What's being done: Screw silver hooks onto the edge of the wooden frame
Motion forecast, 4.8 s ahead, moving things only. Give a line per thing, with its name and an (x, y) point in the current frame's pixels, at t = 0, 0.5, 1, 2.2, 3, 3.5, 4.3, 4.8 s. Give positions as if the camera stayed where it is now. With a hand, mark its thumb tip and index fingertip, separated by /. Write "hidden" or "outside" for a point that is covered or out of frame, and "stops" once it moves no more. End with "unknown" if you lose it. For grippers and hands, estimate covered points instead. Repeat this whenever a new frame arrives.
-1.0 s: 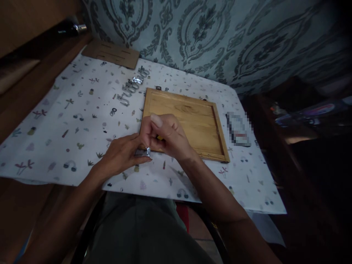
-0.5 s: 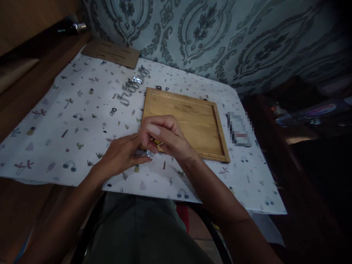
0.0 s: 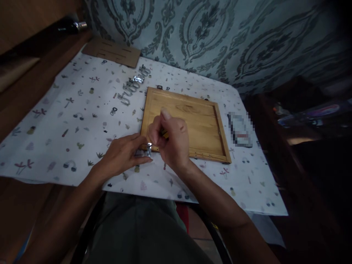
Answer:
yellow-handled screwdriver: (163, 136) (160, 139) (163, 137) (165, 134) (162, 134) (162, 134) (158, 130) (167, 136)
right hand: (169, 103)/(155, 143) (149, 121)/(153, 153) (154, 116)/(150, 140) (184, 99)/(153, 136) (154, 113)/(174, 136) (169, 116)/(148, 133) (142, 107)/(168, 136) (184, 96)/(170, 144)

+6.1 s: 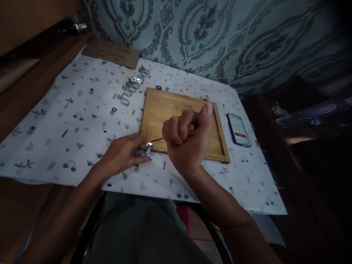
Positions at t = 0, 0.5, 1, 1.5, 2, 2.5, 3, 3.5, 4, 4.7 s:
yellow-handled screwdriver: (175, 134) (171, 137) (169, 137) (163, 136) (167, 137) (176, 139) (180, 140) (184, 136) (179, 132) (175, 131)
right hand: (218, 91)/(184, 137) (204, 95)/(179, 140) (187, 101)/(176, 143) (161, 104)/(169, 143) (179, 97)/(178, 141) (192, 105)/(188, 145) (209, 104)/(191, 145) (215, 99)/(197, 135) (203, 102)/(196, 126) (192, 107)/(190, 124)

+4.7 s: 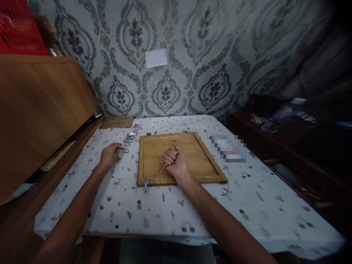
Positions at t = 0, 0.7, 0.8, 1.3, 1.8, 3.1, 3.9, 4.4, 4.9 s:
yellow-handled screwdriver: (167, 164) (165, 166) (165, 166) (169, 173) (175, 194) (167, 209) stops
silver metal hook: (124, 150) (120, 150) (117, 149) (146, 172) (156, 182) (152, 183) stops
left hand: (122, 148)/(120, 146) (116, 149)/(118, 152) (114, 147)/(116, 150) (139, 169)/(136, 167) (154, 179)/(156, 176) (146, 171)/(153, 178) (145, 175)/(154, 181) (144, 175)/(154, 182) (149, 179)/(154, 183)
right hand: (172, 143)/(177, 156) (171, 144)/(176, 157) (171, 142)/(176, 156) (152, 172)/(149, 164) (157, 188)/(159, 191) (152, 185)/(157, 190) (150, 186)/(155, 191) stops

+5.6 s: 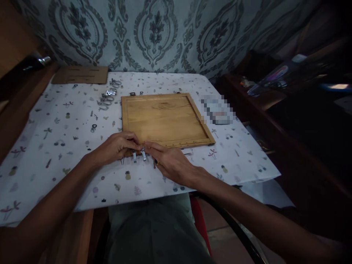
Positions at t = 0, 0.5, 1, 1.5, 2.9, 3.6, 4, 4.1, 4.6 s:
yellow-handled screwdriver: (172, 160) (176, 156) (176, 156) (176, 156) hidden (173, 142) (170, 142) (170, 143) (166, 147)
left hand: (137, 147)/(144, 152) (135, 143)/(144, 149) (143, 159)/(141, 152) (147, 160)/(141, 152) (148, 162)/(142, 152) (149, 162)/(143, 153) (150, 162)/(143, 155) (150, 162)/(143, 155) (152, 158)/(143, 156)

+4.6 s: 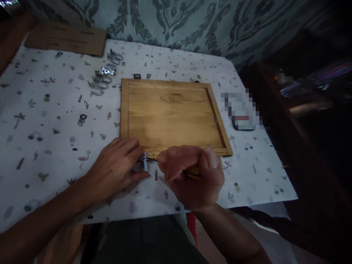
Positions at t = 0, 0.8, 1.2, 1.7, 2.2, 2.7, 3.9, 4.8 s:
right hand: (208, 146)/(172, 192) (212, 144)/(174, 187) (206, 145)/(174, 187) (205, 141)/(168, 188) (212, 141)/(165, 186) (210, 136)/(165, 182) (210, 136)/(166, 186) (201, 138)/(160, 184)

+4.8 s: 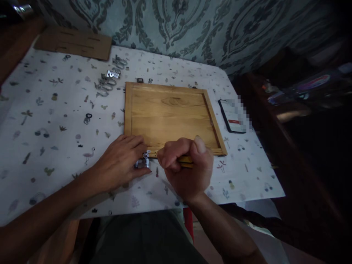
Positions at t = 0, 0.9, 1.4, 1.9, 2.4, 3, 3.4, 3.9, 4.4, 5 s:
yellow-handled screwdriver: (174, 160) (174, 158) (175, 155) (176, 155) (174, 159) (181, 156) (183, 157) (178, 182) (165, 186) (164, 185)
left hand: (150, 167)/(143, 160) (147, 167)/(142, 159) (124, 131)/(124, 134) (79, 104)/(88, 100) (81, 103)/(89, 102) (141, 153)/(140, 154) (143, 148)/(138, 154) (141, 143)/(138, 148) (140, 144)/(135, 150) (134, 147)/(144, 150)
right hand: (201, 132)/(165, 173) (200, 126)/(164, 163) (191, 124)/(165, 155) (188, 128)/(162, 155) (183, 130)/(159, 154) (195, 126)/(169, 152) (203, 127)/(169, 153) (159, 155)/(158, 151) (138, 161)/(144, 167) (140, 160)/(146, 167)

